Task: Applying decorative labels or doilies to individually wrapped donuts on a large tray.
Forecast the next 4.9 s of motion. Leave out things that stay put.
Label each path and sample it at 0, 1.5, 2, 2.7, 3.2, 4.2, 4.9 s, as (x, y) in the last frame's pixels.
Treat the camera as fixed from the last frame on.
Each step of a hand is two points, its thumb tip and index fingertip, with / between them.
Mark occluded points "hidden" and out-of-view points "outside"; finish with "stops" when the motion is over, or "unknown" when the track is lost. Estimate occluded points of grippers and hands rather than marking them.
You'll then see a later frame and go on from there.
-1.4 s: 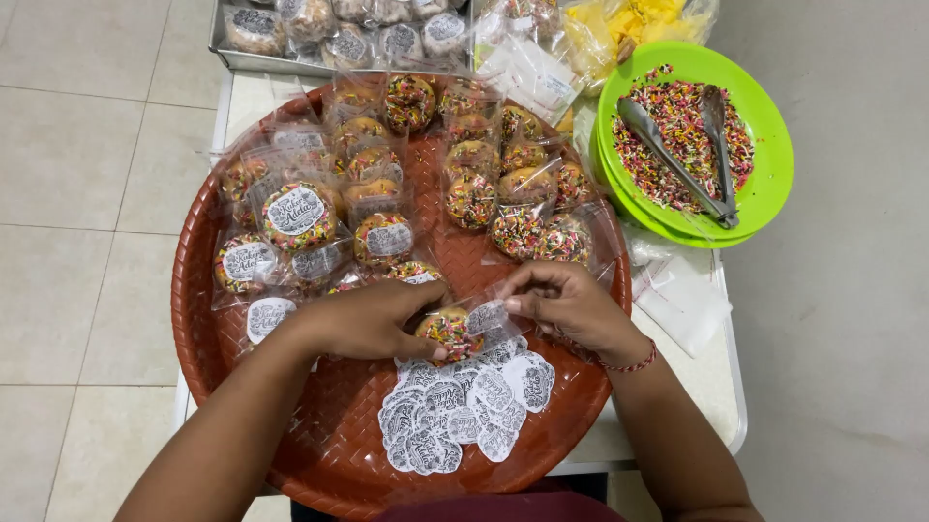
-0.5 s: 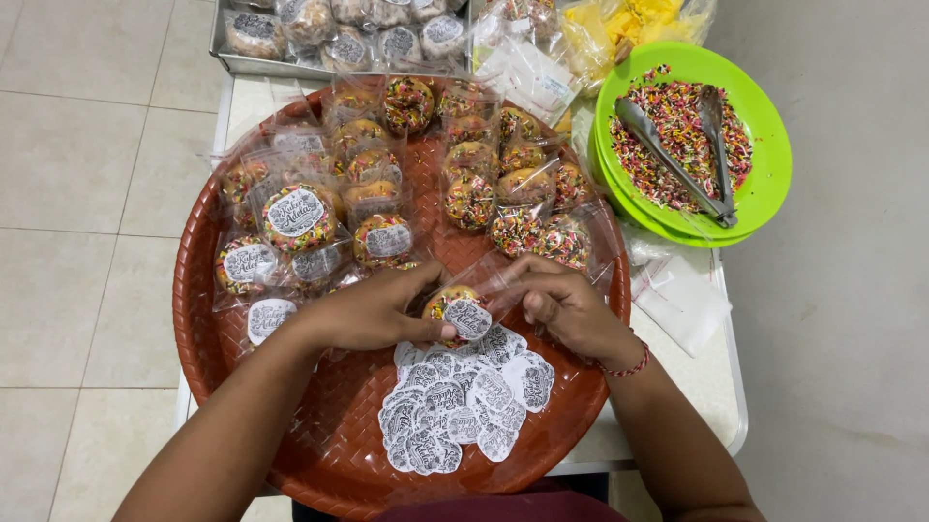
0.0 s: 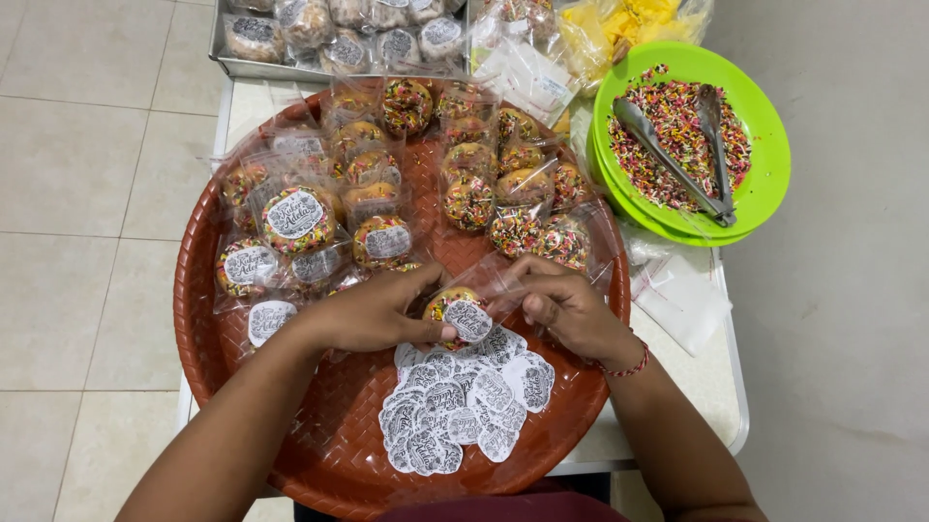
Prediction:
wrapped sprinkle donut: (456, 315) (363, 184) (267, 195) (229, 288) (233, 286) hidden (233, 284)
wrapped sprinkle donut: (406, 106) (406, 106) (406, 106) (406, 106) (406, 106) (444, 58) (488, 298)
white printed label: (466, 320) (366, 201) (274, 211) (228, 285) (227, 286) hidden (228, 283)
left hand: (450, 330)/(451, 302) (344, 213)/(348, 167) (248, 233)/(248, 166) (210, 298)/(194, 265) (198, 286)/(174, 271) (410, 37)/(398, 42) (503, 328)/(448, 220)
right hand: (524, 294)/(492, 299) (484, 312)/(487, 308) (485, 316)/(487, 311) (482, 318)/(484, 315) (484, 318)/(486, 316) (483, 316)/(482, 309) (506, 311)/(517, 231)

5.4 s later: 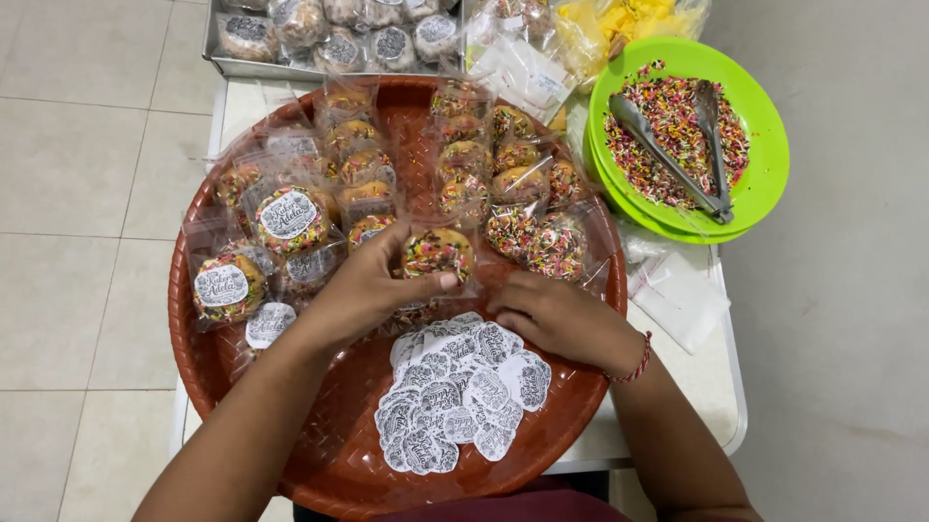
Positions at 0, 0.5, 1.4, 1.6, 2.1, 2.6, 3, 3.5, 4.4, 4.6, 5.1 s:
wrapped sprinkle donut: (437, 257) (442, 265) (446, 275) (448, 282) (462, 325) (459, 331) (461, 315) (463, 309) (467, 302) (467, 301) (466, 291)
white printed label: (495, 344) (498, 344) (500, 315) (511, 300) (511, 290) (501, 315) (490, 302) (487, 307) (481, 305) (480, 306) (476, 298)
left hand: (457, 284)/(442, 235) (457, 302)/(439, 239) (456, 310)/(438, 257) (449, 314)/(436, 259) (475, 352)/(462, 323) (473, 350)/(452, 327) (477, 336)/(470, 308) (477, 328)/(466, 300) (480, 326)/(465, 299) (478, 324)/(467, 294) (467, 302)/(465, 259)
right hand: (494, 317)/(492, 309) (493, 361)/(490, 315) (511, 308)/(509, 299) (519, 293)/(514, 282) (515, 269)/(496, 259) (513, 295)/(502, 270) (548, 262)/(504, 274) (560, 266)/(500, 278) (568, 266)/(506, 269) (566, 268)/(502, 273) (584, 259)/(521, 249)

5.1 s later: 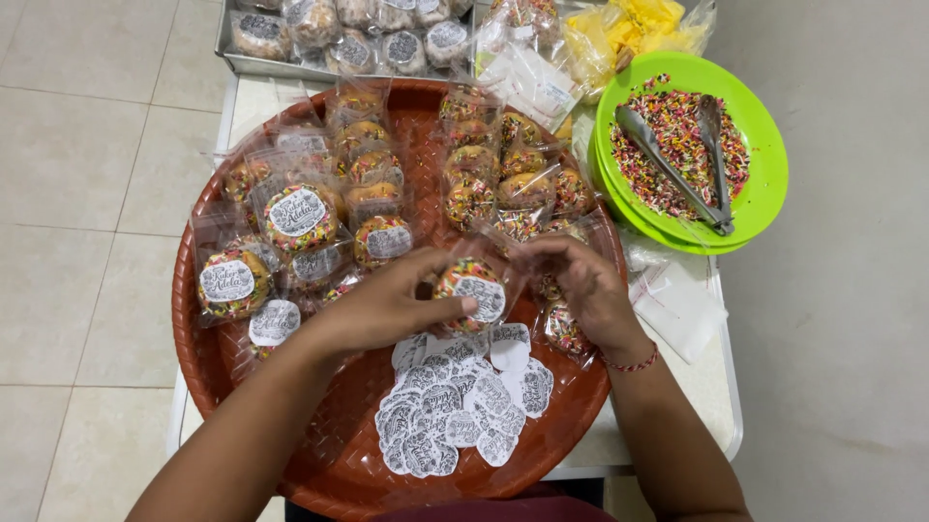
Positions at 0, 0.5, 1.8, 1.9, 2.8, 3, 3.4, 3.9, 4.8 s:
wrapped sprinkle donut: (470, 291) (394, 46) (421, 95) stops
wrapped sprinkle donut: (300, 216) (300, 216) (300, 216) (300, 216) (292, 209) (317, 114) (422, 106) (425, 112) (429, 122)
white printed label: (480, 299) (404, 58) (417, 112) (417, 112) (417, 112) (417, 112) hidden hidden hidden
left hand: (473, 302)/(470, 260) (393, 70)/(369, 33) (244, 219)/(168, 175) (225, 281)/(196, 263) (294, 231)/(254, 204) (332, 151)/(298, 102) (383, 121)/(400, 109) (406, 124)/(423, 95) (407, 181)/(417, 184)
right hand: (587, 263)/(525, 252) (495, 319)/(482, 304) (486, 324)/(483, 314) (484, 324)/(481, 314) (487, 324)/(484, 313) (487, 324)/(485, 314) stops

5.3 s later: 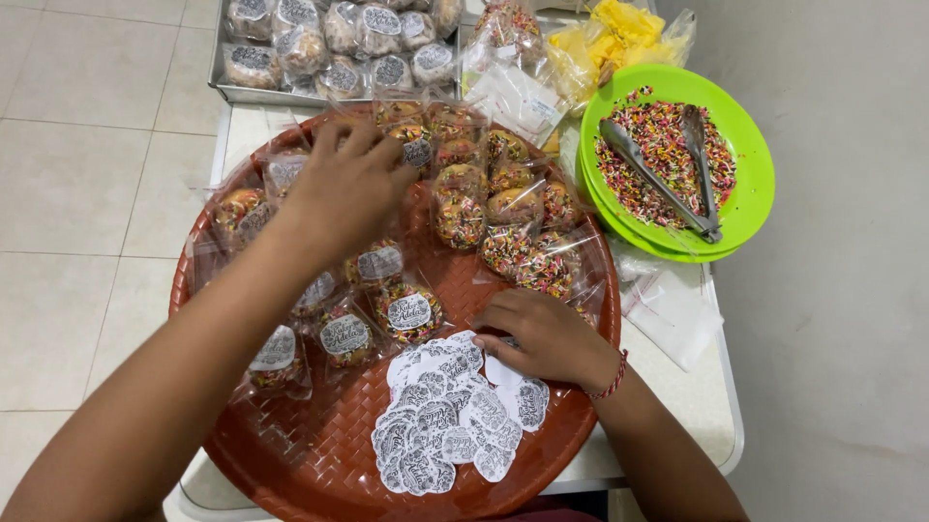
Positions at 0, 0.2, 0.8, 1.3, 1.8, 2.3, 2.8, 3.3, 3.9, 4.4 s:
wrapped sprinkle donut: (374, 262) (374, 262) (374, 262) (374, 262) (402, 249) (390, 257) (380, 264) (372, 269) stops
wrapped sprinkle donut: (408, 312) (408, 312) (422, 314) (454, 315) (492, 289) (490, 292) (426, 200) (427, 171) (413, 164) (413, 164)
left hand: (391, 204)/(399, 181) (418, 263)/(416, 242) (419, 327)/(391, 292) (445, 345)/(430, 300) (414, 284)/(425, 273) (417, 316)/(418, 268) (426, 228)/(406, 183) (406, 186)/(403, 179) (388, 156)/(386, 137) (337, 334)/(285, 348)
right hand: (476, 341)/(484, 332) (475, 341)/(483, 332) (475, 341)/(482, 332) (474, 343)/(473, 294) (489, 312)/(505, 285) (489, 314)/(500, 275) (502, 297)/(502, 257) (491, 308)/(484, 289) (489, 309)/(479, 295) (486, 311)/(482, 301)

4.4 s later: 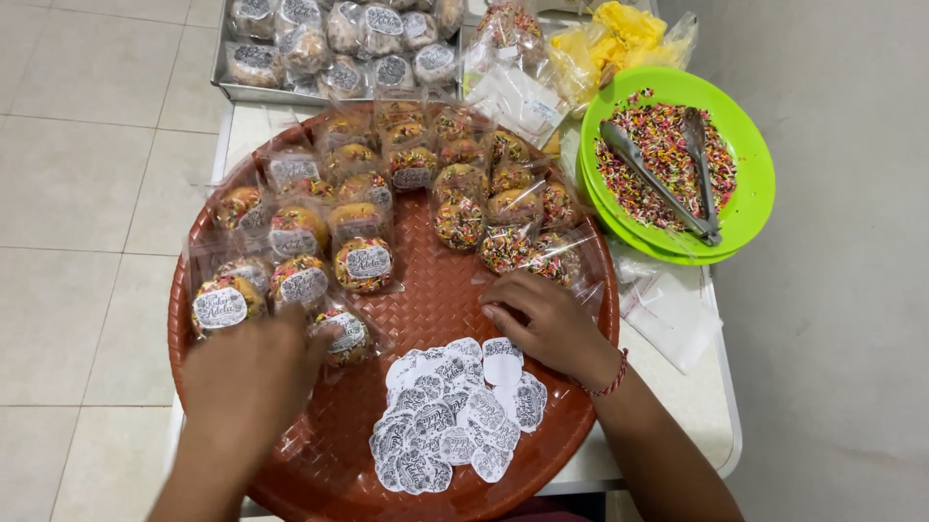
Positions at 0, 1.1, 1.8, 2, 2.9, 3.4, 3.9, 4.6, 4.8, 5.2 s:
wrapped sprinkle donut: (343, 335) (409, 235) (426, 174) (429, 175) (419, 186) stops
wrapped sprinkle donut: hidden hidden hidden hidden (279, 350) (311, 383) (345, 358) (414, 224) stops
left hand: (337, 331)/(286, 344) (402, 270)/(391, 220) (412, 204)/(403, 180) (407, 205)/(407, 178) (269, 351)/(225, 366) (321, 381)/(285, 357) (362, 373)/(323, 345) (418, 247)/(396, 219) (422, 241)/(400, 204) (408, 252)/(388, 205)

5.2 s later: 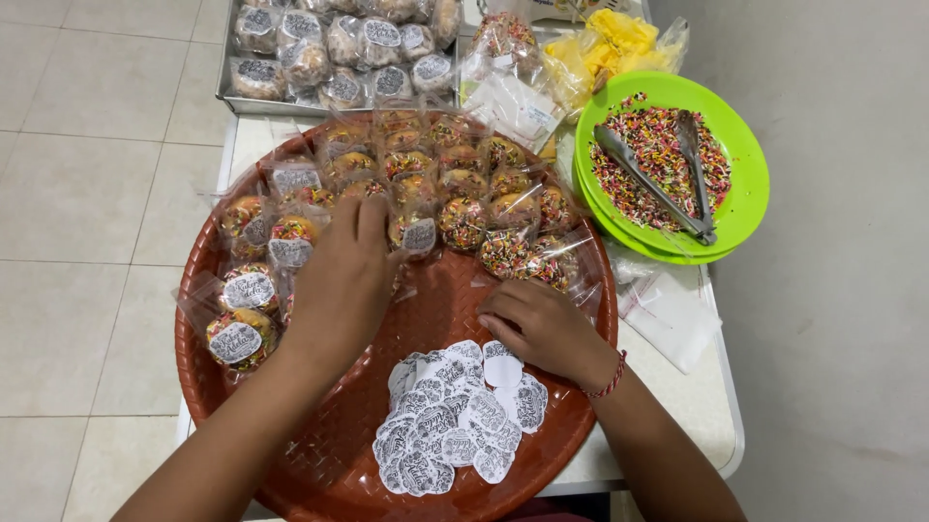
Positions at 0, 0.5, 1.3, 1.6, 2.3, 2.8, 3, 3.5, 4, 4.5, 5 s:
wrapped sprinkle donut: (550, 265) (550, 265) (550, 265) (540, 279) (544, 270) (547, 264) (547, 264) (538, 262) (537, 282) stops
left hand: (402, 258)/(381, 212) (373, 320)/(414, 293) (391, 324)/(432, 300) (448, 300)/(449, 305) (466, 289)/(458, 287) (463, 294)/(456, 290) (458, 289)/(452, 283) (459, 289)/(458, 279) (450, 318)/(452, 300) (453, 327)/(459, 318) (441, 326)/(453, 310)
right hand: (482, 319)/(484, 315) (481, 319)/(481, 315) (490, 308)/(483, 304) (558, 250)/(549, 237) (496, 287)/(489, 279) (493, 315)/(504, 319) (493, 317)/(507, 322) (514, 290)/(519, 296) (556, 269)/(544, 274) (595, 261)/(575, 265) (587, 270)/(568, 274)

